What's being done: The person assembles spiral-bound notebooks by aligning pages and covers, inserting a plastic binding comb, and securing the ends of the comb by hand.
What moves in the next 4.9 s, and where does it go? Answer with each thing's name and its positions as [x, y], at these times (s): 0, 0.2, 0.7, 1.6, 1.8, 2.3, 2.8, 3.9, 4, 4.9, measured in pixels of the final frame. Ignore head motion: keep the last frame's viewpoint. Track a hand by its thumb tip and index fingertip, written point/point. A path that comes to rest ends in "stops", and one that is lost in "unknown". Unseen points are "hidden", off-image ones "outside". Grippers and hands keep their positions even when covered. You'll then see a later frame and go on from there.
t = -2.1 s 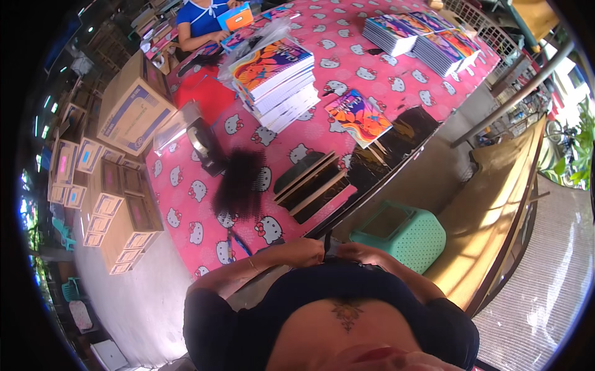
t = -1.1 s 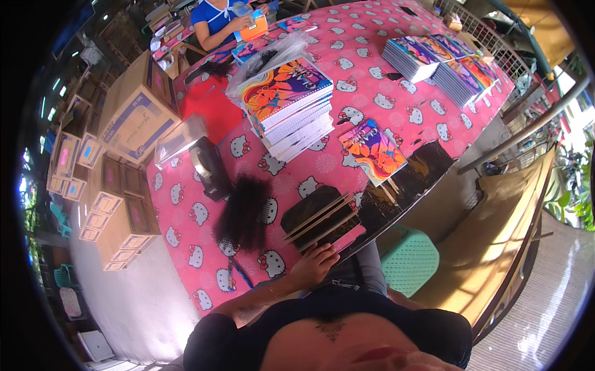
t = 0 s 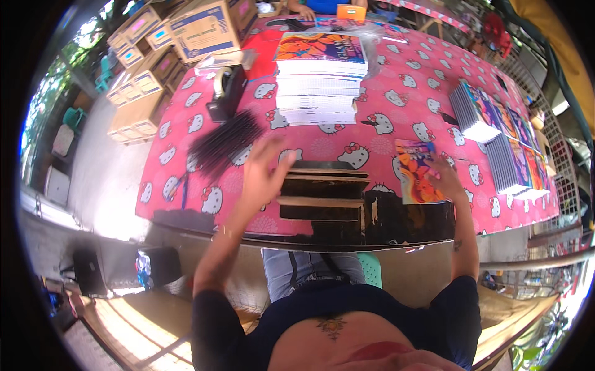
black slotted cardboard holder: [322, 190] [322, 190] [321, 195] [321, 212] stops
colorful Glam Girl notebook: [321, 47] [306, 46] [317, 45] [345, 103] [356, 150] [316, 166] [338, 169] [334, 172] stops
black spiral binding coil: hidden hidden hidden hidden hidden hidden [223, 144] [242, 177] [242, 177] [238, 181]
left hand: [292, 154]/[286, 142] [303, 65]/[302, 51] [318, 66]/[311, 60] [323, 64]/[326, 60] [342, 133]/[349, 129] [291, 173]/[270, 148] [240, 146]/[235, 142] [267, 172]/[265, 181] [267, 172]/[266, 181] [272, 175]/[272, 166]
right hand: [421, 174]/[422, 153] [354, 177]/[351, 146] [338, 183]/[332, 167] [374, 140]/[382, 107] [370, 174]/[371, 163] [349, 173]/[357, 146] [368, 172]/[384, 147] [294, 173]/[291, 168] [294, 173]/[291, 168] [287, 174]/[292, 169]

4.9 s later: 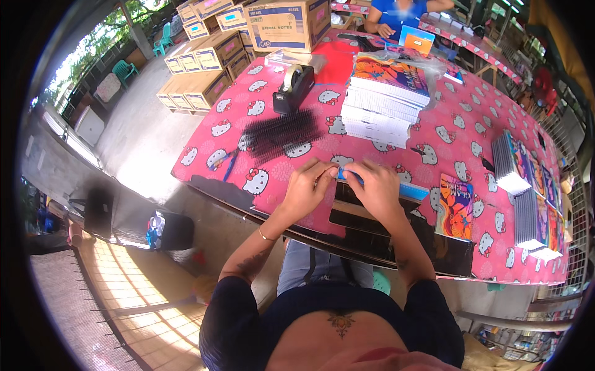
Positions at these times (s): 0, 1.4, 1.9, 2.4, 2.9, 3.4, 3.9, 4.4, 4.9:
colorful Glam Girl notebook: [383, 184] [383, 184] [382, 185] [378, 186] [367, 185] [371, 190] stops
black spiral binding coil: [299, 167] [315, 164] [325, 167] [335, 173] [331, 175] [323, 180] [334, 173] [328, 174] [330, 177]
left hand: [333, 171]/[335, 164] [350, 184]/[343, 155] [355, 209]/[347, 174] [357, 213]/[356, 178] [360, 217]/[365, 182] [362, 199]/[347, 182] [359, 189]/[357, 175] [363, 206]/[357, 168] [358, 199]/[359, 183]
right hand: [347, 174]/[352, 171] [358, 177]/[362, 177] [374, 183]/[371, 173] [369, 184]/[367, 175] [387, 187]/[398, 154] [390, 191]/[396, 184] [387, 196]/[388, 185] [384, 195]/[385, 189] [384, 195]/[385, 188]

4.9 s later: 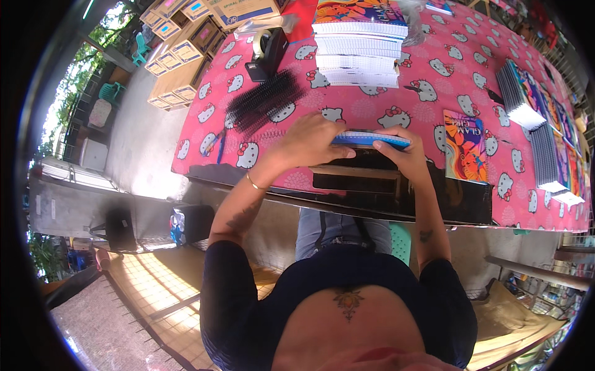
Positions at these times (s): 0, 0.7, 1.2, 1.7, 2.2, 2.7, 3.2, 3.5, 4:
colorful Glam Girl notebook: [359, 139] [359, 140] [351, 140] [351, 142] [349, 136] [347, 134] [347, 135] [422, 137] [461, 146]
black spiral binding coil: [311, 134] [324, 134] [322, 133] [324, 136] [343, 130] [346, 128] [349, 132] [434, 124] [440, 142]
left hand: [347, 152]/[345, 134] [347, 144]/[344, 131] [359, 184]/[348, 140] [363, 172]/[363, 127] [380, 180]/[380, 136] [391, 166]/[389, 124] [387, 148]/[387, 141] [387, 75]/[395, 59] [352, 28]/[355, 18]
right hand: [376, 143]/[376, 135] [376, 144]/[375, 136] [372, 144]/[372, 136] [380, 145]/[377, 137] [381, 149]/[378, 139] [391, 151]/[389, 136] [403, 143]/[405, 139] [448, 157]/[448, 141] [450, 181]/[458, 158]

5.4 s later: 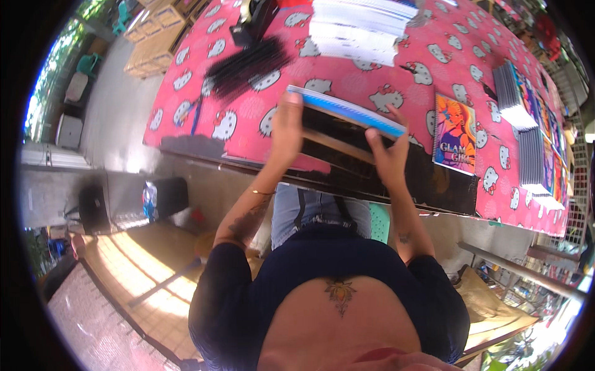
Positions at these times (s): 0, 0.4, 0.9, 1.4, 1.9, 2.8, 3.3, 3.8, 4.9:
colorful Glam Girl notebook: [346, 111] [366, 116] [364, 114] [361, 113] [353, 113] [354, 113] [367, 119] [361, 115] [358, 114]
black spiral binding coil: hidden [248, 77] [264, 98] [268, 114] [277, 107] [293, 106] [312, 109] [316, 101] [307, 100]
left hand: [294, 96]/[300, 79] [268, 64]/[264, 55] [294, 91]/[298, 81] [295, 114]/[294, 107] [311, 114]/[307, 94] [332, 127]/[322, 83] [346, 134]/[342, 86] [347, 112]/[347, 104] [352, 140]/[346, 99]
right hand: [373, 129]/[390, 110] [388, 130]/[398, 115] [317, 116]/[319, 100] [312, 108]/[317, 102] [338, 109]/[338, 105] [355, 114]/[350, 104] [387, 124]/[392, 99] [383, 118]/[383, 110] [381, 117]/[383, 109]

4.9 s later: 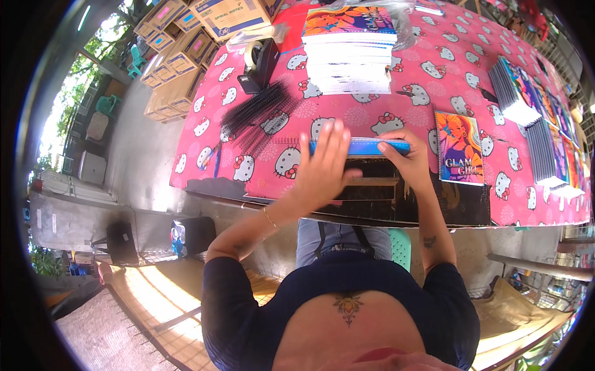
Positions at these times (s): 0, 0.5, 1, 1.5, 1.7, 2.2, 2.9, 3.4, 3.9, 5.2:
colorful Glam Girl notebook: [359, 147] [345, 151] [355, 147] [350, 149] [349, 149] [352, 149] [346, 149] [337, 150] [335, 146] [334, 145]
blue-handled pliers: [214, 159] [213, 153] [211, 147] [347, 185] [342, 185] [255, 161] [268, 163] stops
black spiral binding coil: [311, 140] [301, 149] [301, 149] [297, 149] [297, 149] [301, 146] [313, 140] [317, 143] [328, 139] [334, 139]
left hand: [357, 172]/[345, 134] [221, 131]/[207, 124] [200, 147]/[210, 141] [337, 169]/[357, 172] [340, 174]/[358, 176] [294, 170]/[284, 163] [359, 161]/[334, 122] [367, 175]/[349, 135] [376, 180]/[362, 138] [375, 146]/[369, 142]
right hand: [380, 145]/[380, 138] [368, 153]/[369, 135] [350, 151]/[351, 141] [354, 154]/[349, 144] [354, 154]/[349, 144] [391, 145]/[395, 117] [365, 151]/[367, 143] [372, 156]/[368, 148] [371, 157]/[366, 148] [389, 146]/[386, 144]

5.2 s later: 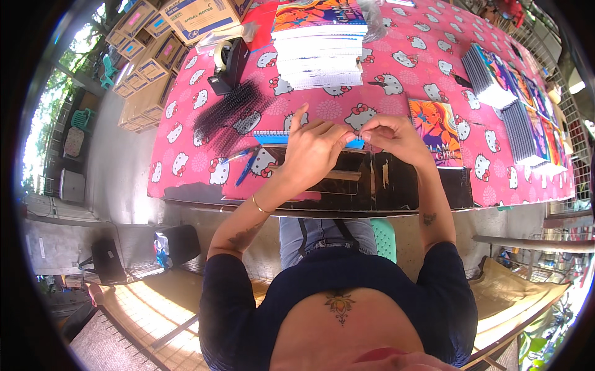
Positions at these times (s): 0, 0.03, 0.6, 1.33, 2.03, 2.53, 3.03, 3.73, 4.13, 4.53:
colorful Glam Girl notebook: [309, 139] [308, 139] [421, 105] [433, 133] stops
colorful Glam Girl notebook: [318, 15] [318, 15] [318, 15] [322, 14] [326, 11] [358, 115] [328, 135] stops
black spiral binding coil: [309, 134] [308, 134] [367, 132] [409, 132] hidden hidden [412, 132] hidden hidden hidden
black spiral binding coil: hidden hidden hidden hidden hidden hidden hidden [239, 121] [248, 129] [242, 142]
left hand: [350, 137]/[345, 134] [350, 138]/[344, 134] [386, 197]/[401, 147] [310, 34]/[312, 21] [310, 23]/[310, 20] [327, 85]/[329, 83] [304, 128]/[302, 117] [254, 105]/[250, 101] [269, 150]/[260, 127] [256, 138]/[256, 125]
right hand: [364, 137]/[362, 135] [364, 137]/[362, 135] [405, 149]/[426, 119] [450, 133]/[461, 126] [388, 125]/[394, 105] [373, 141]/[382, 119] [356, 148]/[362, 124] [359, 138]/[361, 132] [359, 135]/[365, 117] [299, 145]/[294, 126]

